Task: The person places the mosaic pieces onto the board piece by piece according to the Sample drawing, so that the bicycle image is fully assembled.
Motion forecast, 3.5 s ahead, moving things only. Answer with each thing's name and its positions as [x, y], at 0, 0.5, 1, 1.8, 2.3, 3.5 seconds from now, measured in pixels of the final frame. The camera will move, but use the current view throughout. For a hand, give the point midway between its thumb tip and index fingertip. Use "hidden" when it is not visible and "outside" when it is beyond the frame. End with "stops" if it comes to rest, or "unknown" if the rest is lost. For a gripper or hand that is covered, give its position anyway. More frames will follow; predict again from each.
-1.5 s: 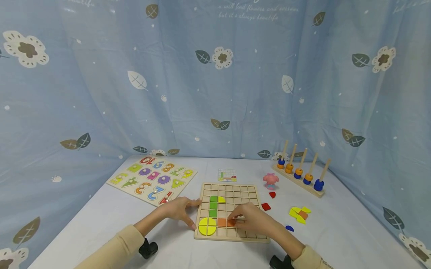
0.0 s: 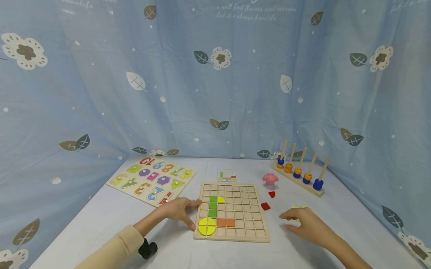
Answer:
orange square tile: hidden hidden [303, 213] [304, 210] [304, 209] [282, 211]
right hand: [282, 227] [298, 225] [304, 220] [301, 217] [301, 216] [279, 215]

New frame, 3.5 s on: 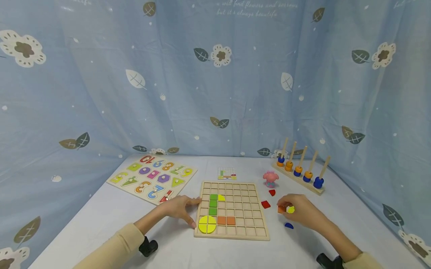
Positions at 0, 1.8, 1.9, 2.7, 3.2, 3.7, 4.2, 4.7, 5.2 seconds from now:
orange square tile: [282, 209] [240, 218] stops
right hand: [280, 214] [236, 224] [236, 224] [248, 202] [263, 192] [269, 196] [272, 198] stops

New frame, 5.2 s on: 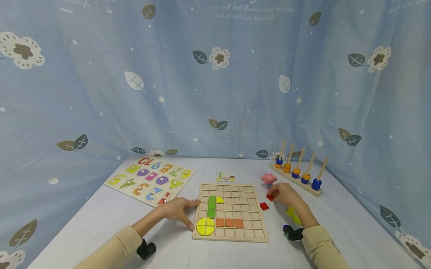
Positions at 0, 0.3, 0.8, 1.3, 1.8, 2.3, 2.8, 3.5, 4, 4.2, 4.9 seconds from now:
red quarter-circle tile: [270, 197] [269, 196] [269, 196] [260, 198] [250, 208] [246, 215] stops
right hand: [271, 200] [268, 200] [268, 200] [258, 201] [249, 212] [245, 217] [245, 218] [256, 208] [264, 208] [265, 208] [264, 213]

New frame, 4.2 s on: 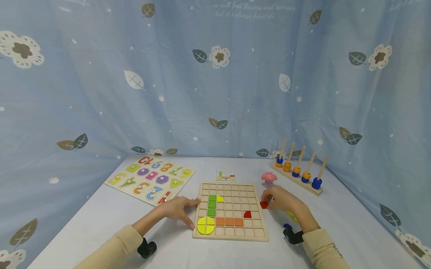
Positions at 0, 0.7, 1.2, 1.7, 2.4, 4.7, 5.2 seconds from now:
red square tile: [264, 205] [264, 208] [258, 213] stops
yellow quarter-circle tile: hidden hidden hidden hidden hidden [297, 217] [287, 219]
right hand: [265, 207] [264, 212] [257, 215] [255, 216] [255, 215] [297, 222] [288, 224]

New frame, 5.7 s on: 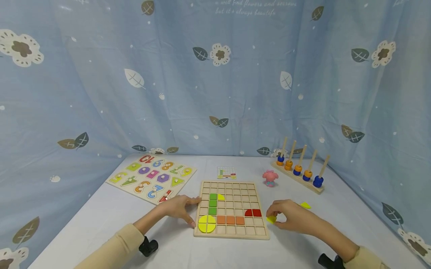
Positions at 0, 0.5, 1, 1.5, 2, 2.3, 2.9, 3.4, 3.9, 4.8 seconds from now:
yellow quarter-circle tile: [271, 219] [257, 220] [249, 221] stops
right hand: [270, 225] [254, 226] [247, 225] [247, 225] [250, 225] [258, 222] [280, 218] [290, 214] stops

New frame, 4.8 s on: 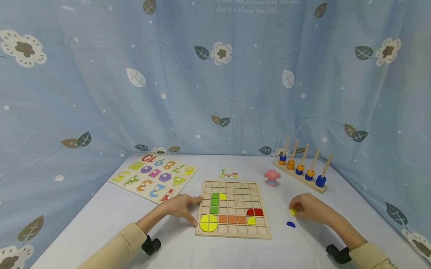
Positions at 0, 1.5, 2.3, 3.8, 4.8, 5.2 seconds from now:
yellow quarter-circle tile: [293, 212] [263, 218] [258, 220] stops
right hand: [292, 216] [262, 220] [256, 224] [287, 215] [298, 210] [297, 211]

